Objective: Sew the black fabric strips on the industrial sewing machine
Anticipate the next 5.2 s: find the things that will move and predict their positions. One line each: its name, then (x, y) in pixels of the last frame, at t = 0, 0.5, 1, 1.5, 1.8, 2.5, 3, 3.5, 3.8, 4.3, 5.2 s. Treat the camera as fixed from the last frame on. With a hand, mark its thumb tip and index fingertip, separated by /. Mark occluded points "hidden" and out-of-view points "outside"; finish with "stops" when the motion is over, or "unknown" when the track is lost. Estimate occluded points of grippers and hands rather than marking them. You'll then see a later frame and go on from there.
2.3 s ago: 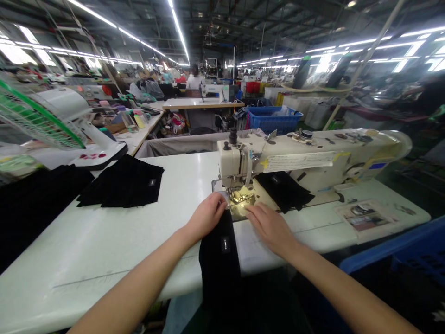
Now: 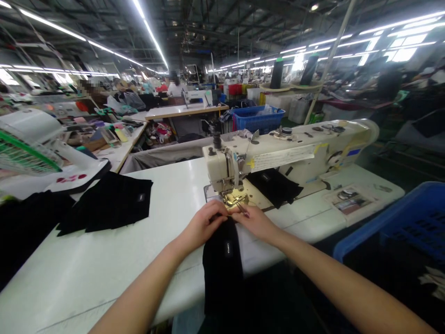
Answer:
black fabric strip with label: (222, 261) (222, 263) (221, 264) (223, 267) (224, 268) (220, 261) (235, 254) (234, 255) (234, 255) (233, 255) (227, 253)
pink thread snips: (243, 211) (241, 217) (243, 213) (243, 217) hidden hidden hidden hidden hidden hidden (266, 211)
left hand: (225, 217)/(227, 220) (229, 220)/(231, 222) (227, 218)/(229, 219) (229, 219)/(230, 222) (226, 222)/(228, 223) (228, 226)/(227, 227) (227, 215)/(223, 214) (228, 217)/(225, 216) (229, 217)/(226, 216) (228, 216)/(227, 215) (224, 225)/(231, 215)
right hand: (232, 215)/(227, 216) (233, 220)/(235, 225) (235, 214)/(239, 219) (235, 219)/(238, 220) (232, 215)/(235, 222) (234, 221)/(236, 223) (235, 213)/(236, 218) (232, 215)/(235, 219) (232, 215)/(234, 219) (240, 205)/(242, 210) (242, 255)/(234, 240)

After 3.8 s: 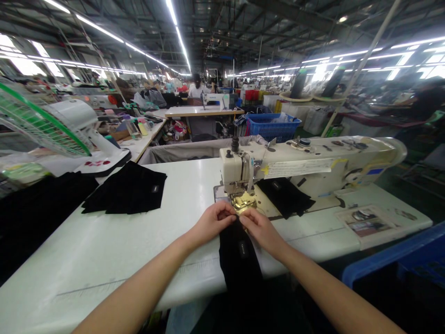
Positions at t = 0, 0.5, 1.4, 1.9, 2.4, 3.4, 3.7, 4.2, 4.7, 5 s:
black fabric strip with label: (238, 257) (237, 257) (231, 254) (228, 245) (228, 243) (228, 243) (228, 241) (228, 234) (227, 233) (227, 230)
left hand: (237, 218)/(234, 217) (236, 218)/(235, 217) (231, 226)/(238, 218) (230, 218)/(236, 211) (231, 217)/(236, 209) (229, 216)/(235, 209) (229, 215)/(235, 207) (237, 282)/(251, 267) (232, 283)/(249, 267) (232, 276)/(248, 263)
right hand: (240, 218)/(241, 222) (249, 209)/(249, 214) (245, 258)/(239, 243) (242, 249)/(238, 236) (242, 247)/(238, 234) (241, 247)/(237, 233) (241, 246)/(237, 231) (257, 269)/(246, 264) (258, 270)/(246, 266) (254, 264)/(244, 261)

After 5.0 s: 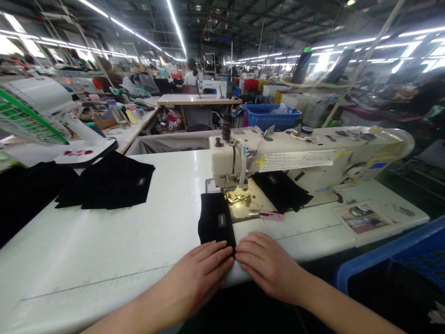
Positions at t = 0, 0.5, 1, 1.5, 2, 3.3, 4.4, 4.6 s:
black fabric strip with label: (216, 227) (215, 213) (213, 198) (210, 188) (207, 180) (206, 180) (202, 229) (197, 251)
left hand: (220, 277)/(238, 263) (223, 256)/(236, 243) (221, 236)/(231, 225) (219, 220)/(227, 211) (218, 208)/(225, 202) (218, 207)/(226, 201) (207, 212)/(206, 193) (207, 233)/(207, 208)
right hand: (245, 265)/(234, 262) (237, 244)/(231, 241) (234, 225)/(230, 223) (231, 214)/(228, 210) (233, 216)/(231, 213) (235, 224)/(231, 220) (214, 264)/(209, 262) (240, 233)/(235, 230)

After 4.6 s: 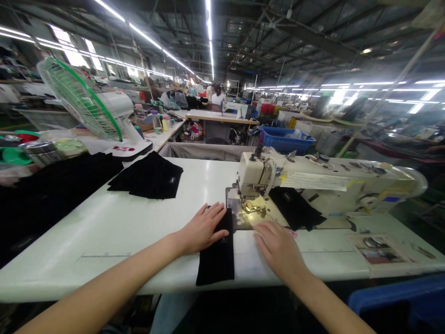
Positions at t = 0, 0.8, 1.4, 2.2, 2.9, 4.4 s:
black fabric strip with label: (217, 247) (227, 253) (226, 252) (225, 253) (226, 252) (227, 256)
pink thread snips: (292, 233) (244, 216) (250, 214) (243, 214) (247, 215) (239, 216)
left hand: (227, 232)/(228, 210) (230, 213)/(229, 214) (232, 216)/(235, 216) (232, 212)/(232, 216) (232, 213)/(232, 217) (235, 217)/(234, 219)
right hand: (259, 235)/(254, 233) (235, 219)/(239, 219) (243, 210)/(247, 220) (240, 216)/(239, 211) (241, 212)/(240, 208) (239, 216)/(235, 215)

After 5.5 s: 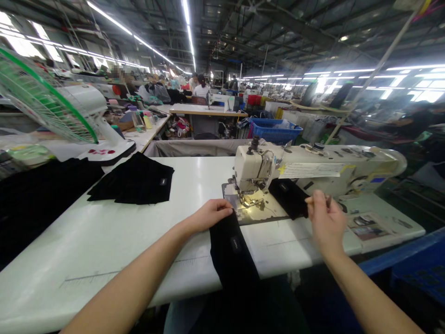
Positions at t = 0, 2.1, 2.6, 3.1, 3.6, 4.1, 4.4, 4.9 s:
black fabric strip with label: (231, 251) (239, 216) stops
pink thread snips: (327, 200) (292, 219) stops
metal bobbin case: hidden hidden hidden (254, 304) (295, 270) (266, 224) stops
small silver bobbin: hidden hidden hidden hidden hidden (308, 242) (332, 209) hidden
right hand: (304, 194)/(301, 207) (268, 233)/(264, 230) (270, 231)/(265, 229) (271, 245)/(266, 240) (295, 281)/(290, 255) (309, 238)/(293, 230) (341, 208)/(320, 203) (374, 176)/(353, 172)

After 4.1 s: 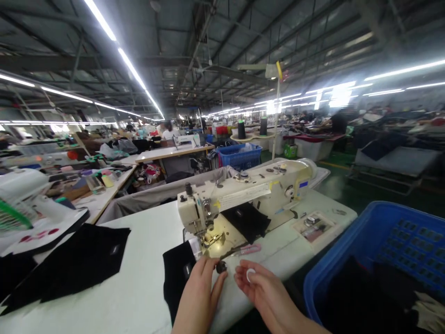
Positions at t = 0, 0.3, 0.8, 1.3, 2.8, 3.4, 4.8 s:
small silver bobbin: (251, 275) (263, 232) hidden hidden hidden hidden hidden
left hand: (223, 278)/(225, 271) (233, 224)/(236, 217) (244, 162)/(240, 167) (240, 188)/(241, 193) (235, 174)/(233, 179) (235, 174)/(233, 177) (239, 175)/(242, 175)
right hand: (246, 271)/(241, 265) (263, 232)/(258, 229) (273, 199)/(270, 195) (245, 174)/(238, 174) (244, 168)/(245, 173) (246, 167)/(245, 171) (243, 168)/(241, 170)

